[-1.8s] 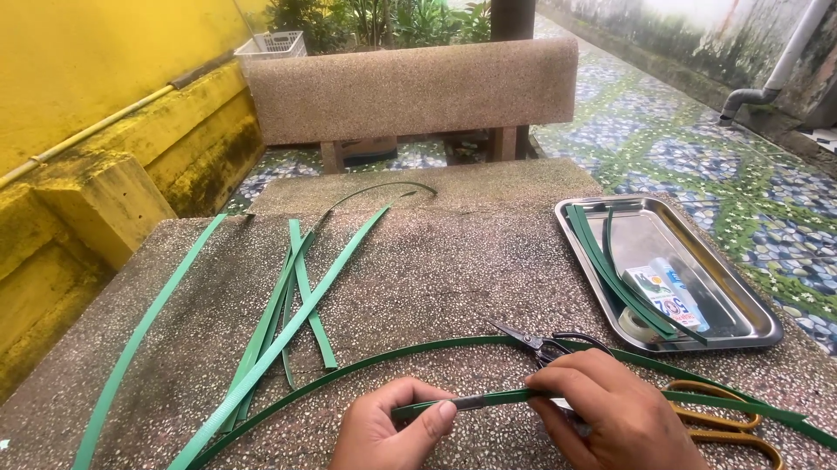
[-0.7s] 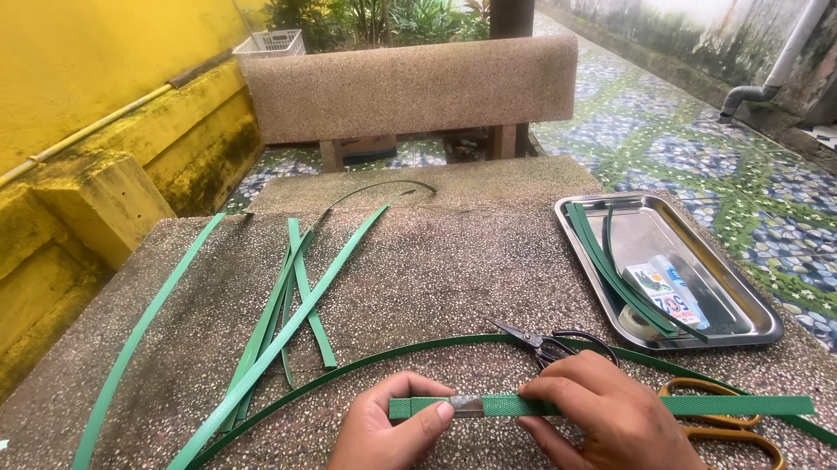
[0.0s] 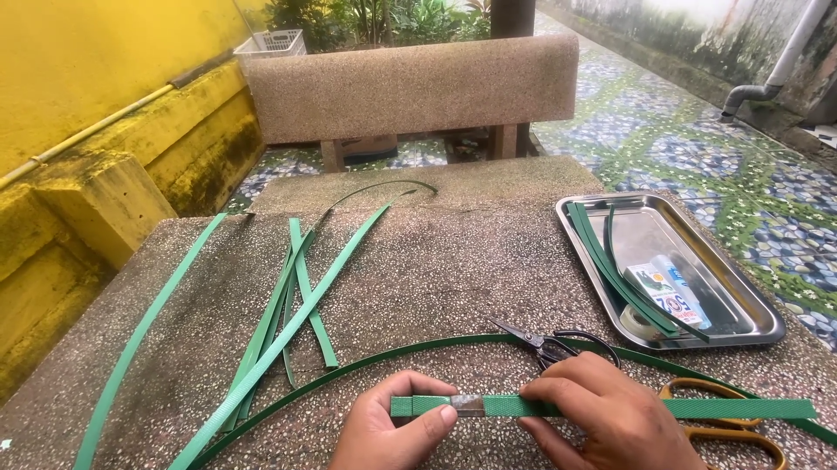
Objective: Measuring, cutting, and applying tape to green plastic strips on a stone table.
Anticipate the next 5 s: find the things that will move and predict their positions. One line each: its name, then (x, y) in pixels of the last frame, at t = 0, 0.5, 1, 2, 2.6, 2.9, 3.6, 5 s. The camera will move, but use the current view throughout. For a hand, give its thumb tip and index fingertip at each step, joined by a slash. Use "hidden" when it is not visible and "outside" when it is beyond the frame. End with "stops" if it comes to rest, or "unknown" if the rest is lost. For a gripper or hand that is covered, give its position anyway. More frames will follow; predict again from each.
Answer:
green plastic strip with tape: (526, 407) (525, 408) (526, 407) (518, 398) (518, 399) (520, 401) (529, 391) (523, 399)
left hand: (460, 416)/(457, 407) (461, 417)/(457, 407) (456, 412)/(459, 405) (413, 386)/(457, 384) (411, 385)/(459, 386) (408, 376)/(458, 385) (441, 402)/(453, 388) (441, 420)/(451, 404)
right hand: (519, 419)/(522, 394) (519, 420)/(522, 393) (520, 420)/(524, 392) (527, 411)/(523, 394) (525, 410)/(522, 397) (522, 413)/(521, 393) (536, 397)/(541, 373) (528, 410)/(526, 386)

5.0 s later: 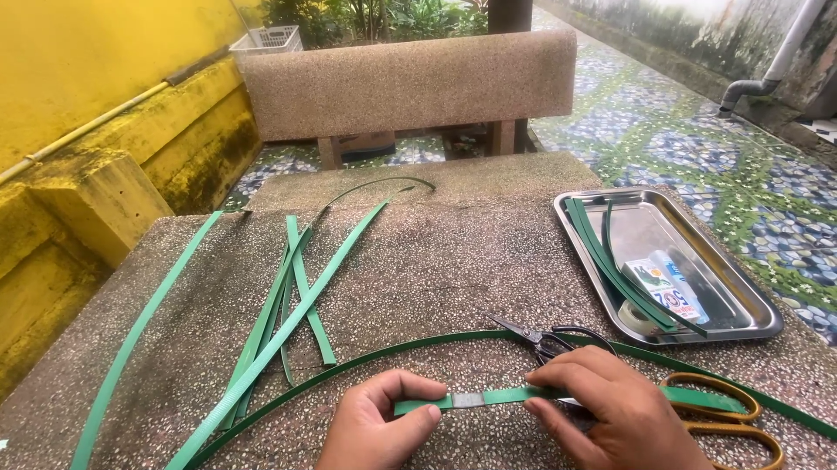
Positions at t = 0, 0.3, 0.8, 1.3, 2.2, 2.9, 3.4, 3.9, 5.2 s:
left hand: (440, 416)/(450, 400) (448, 419)/(456, 408) (449, 417)/(455, 409) (450, 416)/(457, 407) (447, 412)/(455, 401) (449, 410)/(457, 403) (448, 410)/(458, 401) (448, 407)/(458, 398) (430, 386)/(450, 394)
right hand: (527, 405)/(525, 381) (526, 407)/(523, 388) (526, 405)/(521, 384) (525, 404)/(523, 381) (524, 403)/(522, 380) (527, 402)/(522, 379) (529, 400)/(523, 378) (530, 399)/(524, 378) (515, 420)/(519, 389)

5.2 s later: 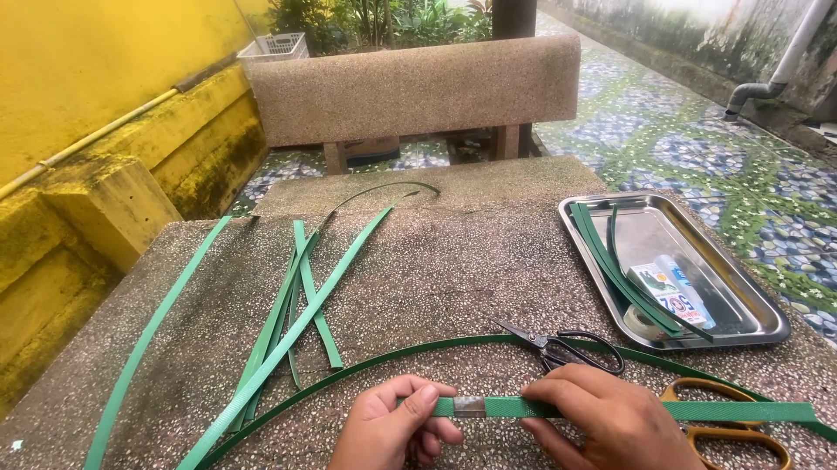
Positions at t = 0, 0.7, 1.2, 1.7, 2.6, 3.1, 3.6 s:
green plastic strip with tape: (526, 409) (517, 423) (293, 258) (181, 279) (208, 335) stops
short green plastic strip: (311, 294) (311, 294) (311, 294) (311, 294) (311, 294) (360, 295) (520, 319)
left hand: (435, 390)/(455, 398) (469, 450)/(464, 440) (214, 384)/(227, 381) (127, 387)/(141, 387) (342, 339)/(315, 339) (365, 346)/(355, 332) (476, 448)/(481, 432)
right hand: (521, 424)/(524, 393) (521, 427)/(521, 417) (549, 397)/(534, 391) (539, 405)/(525, 379) (532, 408)/(519, 374) (539, 403)/(525, 370) (529, 395)/(512, 375)

